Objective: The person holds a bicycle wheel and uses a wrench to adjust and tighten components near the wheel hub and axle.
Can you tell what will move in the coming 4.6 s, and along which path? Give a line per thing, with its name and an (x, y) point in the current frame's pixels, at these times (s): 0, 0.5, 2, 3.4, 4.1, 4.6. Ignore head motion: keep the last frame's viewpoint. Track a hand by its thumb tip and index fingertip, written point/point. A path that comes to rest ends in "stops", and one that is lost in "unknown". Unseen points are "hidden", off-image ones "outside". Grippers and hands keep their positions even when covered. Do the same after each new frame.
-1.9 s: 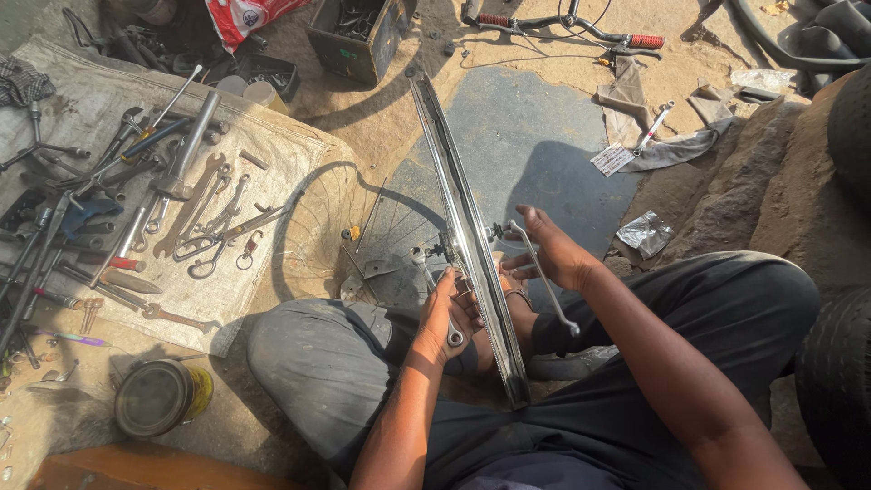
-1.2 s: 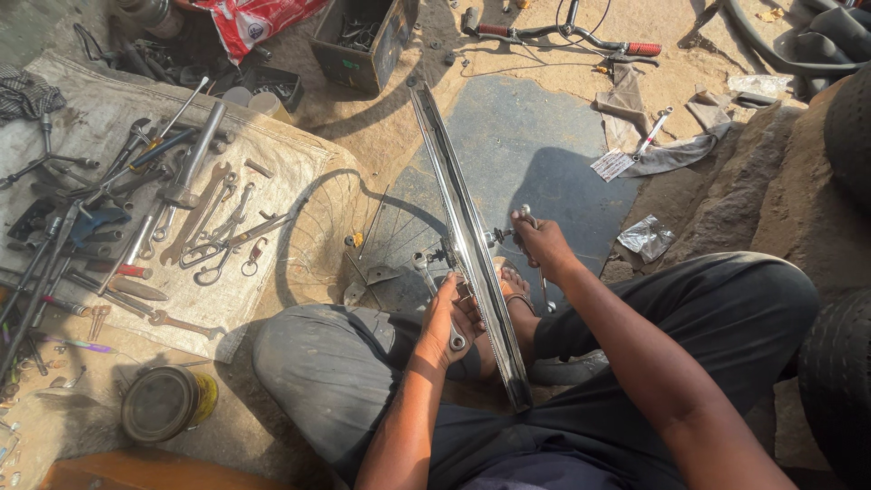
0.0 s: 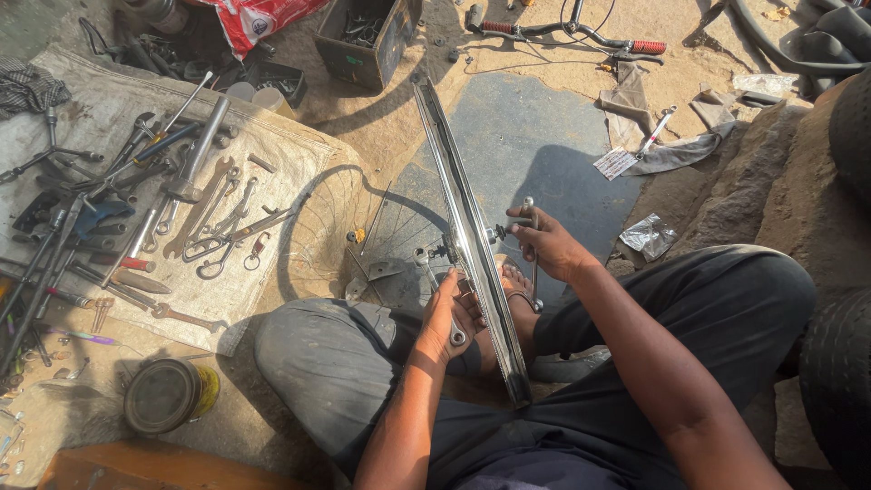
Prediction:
long offset ring spanner: (533, 255) (537, 259) (523, 265) (508, 400) (542, 369) hidden
short silver ring spanner: (440, 295) (440, 295) (441, 297) (409, 305) (305, 349) (216, 349)
left hand: (449, 270)/(475, 278) (448, 271)/(476, 283) (450, 271)/(478, 279) (425, 282)/(438, 283) (282, 308)/(296, 317) (231, 341)/(232, 354)
right hand: (512, 220)/(510, 225) (513, 225)/(510, 227) (501, 233)/(495, 228) (431, 353)/(429, 368) (473, 370)/(435, 308) unknown

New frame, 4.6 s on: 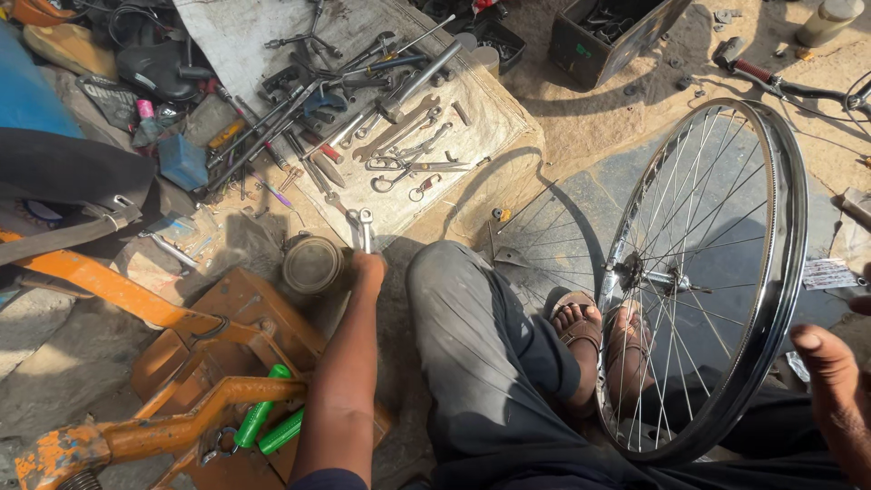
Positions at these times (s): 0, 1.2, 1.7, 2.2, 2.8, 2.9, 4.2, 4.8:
spoked bicycle wheel: (697, 279) (746, 241) (779, 301) (747, 319) (735, 306) (731, 304) (647, 285) (649, 282)
short silver ring spanner: (366, 235) (380, 223) (578, 216) (616, 280) (606, 282) (604, 282) (587, 305) (588, 304)
left hand: (380, 236)/(374, 247) (391, 238)/(385, 239) (580, 238)/(571, 244) (619, 294)/(611, 293) (607, 296)/(606, 297) (610, 296)/(609, 300) (612, 302)/(626, 312) (611, 300)/(626, 314)

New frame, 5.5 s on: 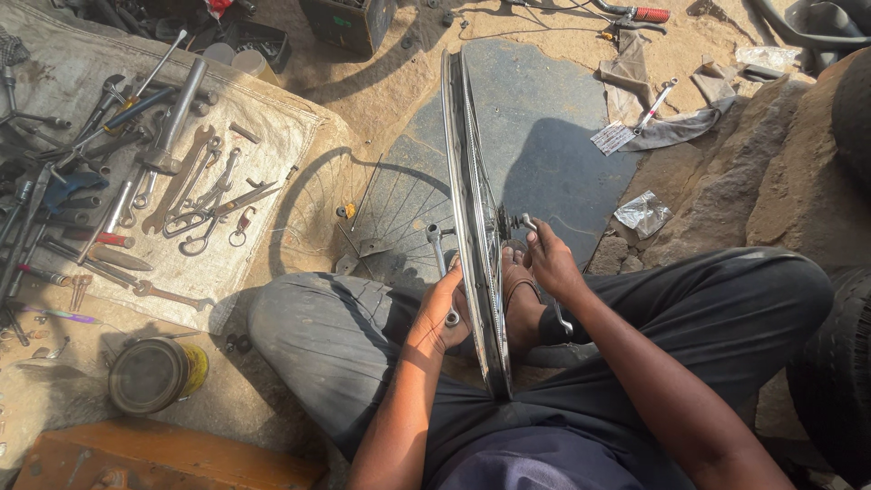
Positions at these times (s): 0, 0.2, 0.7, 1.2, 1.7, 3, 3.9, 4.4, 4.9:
long offset ring spanner: (547, 274) (544, 237) (544, 196) (541, 272) (533, 241) (525, 162) (540, 268) (546, 270) (549, 194)
right hand: (530, 235)/(529, 223) (529, 229)/(534, 223) (572, 181)/(533, 202) (545, 199)/(515, 235) (564, 219)/(525, 251) (572, 178)/(521, 199) (565, 201)/(527, 237) (570, 204)/(530, 234) (576, 194)/(533, 212)

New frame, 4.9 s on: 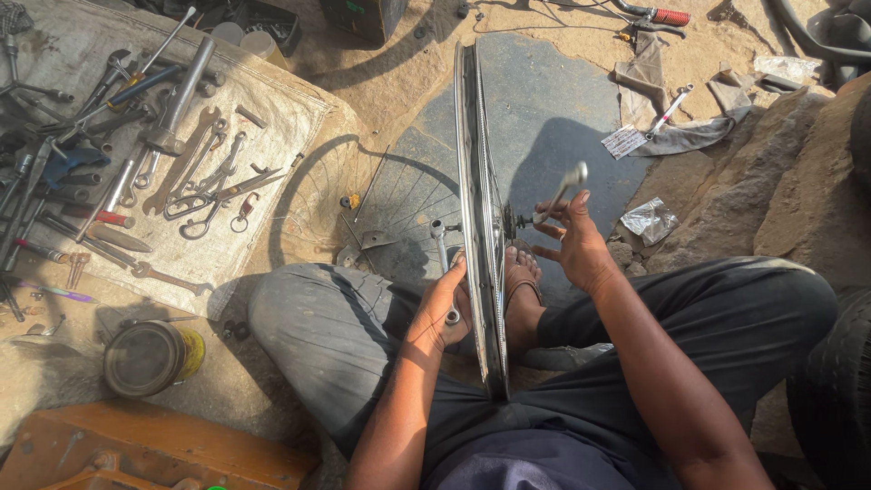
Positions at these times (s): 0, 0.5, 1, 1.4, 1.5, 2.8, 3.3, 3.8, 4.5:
long offset ring spanner: (559, 195) (553, 278) (551, 178) (553, 280) (553, 280) (558, 198) (542, 218) (566, 273) (552, 168)
right hand: (587, 196)/(542, 211) (569, 222)/(538, 256) (596, 168)/(536, 196) (566, 194)/(535, 240) (559, 194)/(529, 239) (621, 146)/(545, 173) (560, 193)/(520, 226) (597, 220)/(549, 258) (600, 145)/(540, 172)

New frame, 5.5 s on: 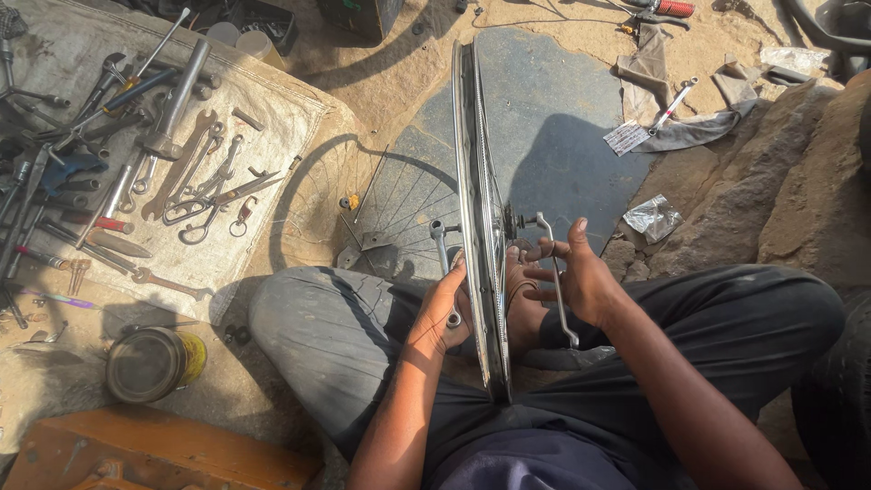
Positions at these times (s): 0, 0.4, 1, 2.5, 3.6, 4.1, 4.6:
long offset ring spanner: (557, 278) (547, 170) (564, 270) (557, 243) (561, 243) (556, 243) (561, 249)
right hand: (586, 217)/(537, 245) (578, 170)/(526, 198) (551, 237)/(543, 244) (541, 206)/(544, 230) (544, 208)/(543, 225) (541, 205)/(542, 227) (550, 211)/(542, 221)

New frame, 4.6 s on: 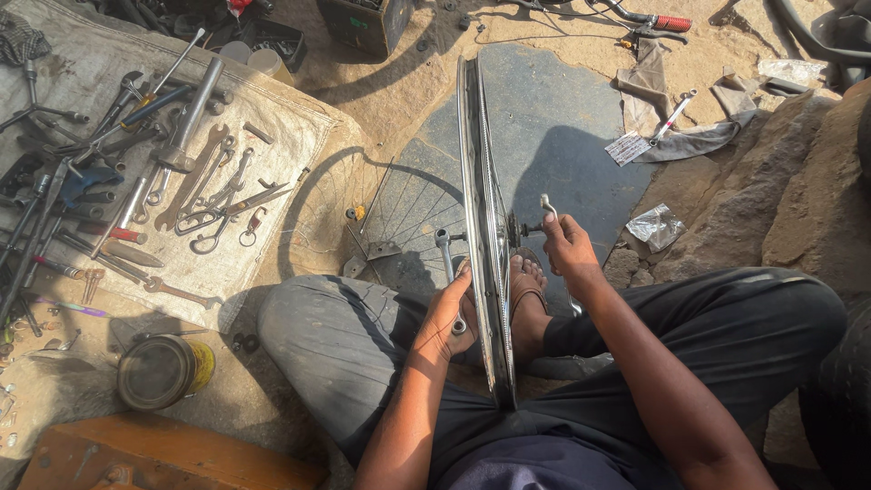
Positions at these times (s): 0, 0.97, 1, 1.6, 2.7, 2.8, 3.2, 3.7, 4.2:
long offset ring spanner: (561, 255) (581, 280) (579, 280) (558, 243) (570, 271) (571, 270) (565, 273) (545, 197) (559, 285)
right hand: (549, 218)/(542, 228) (555, 242)/(552, 220) (554, 242)/(553, 221) (536, 236)/(534, 235) (576, 297)/(583, 266) (579, 297)/(585, 266) (569, 303)/(579, 287) (546, 213)/(539, 186) (552, 246)/(545, 239)

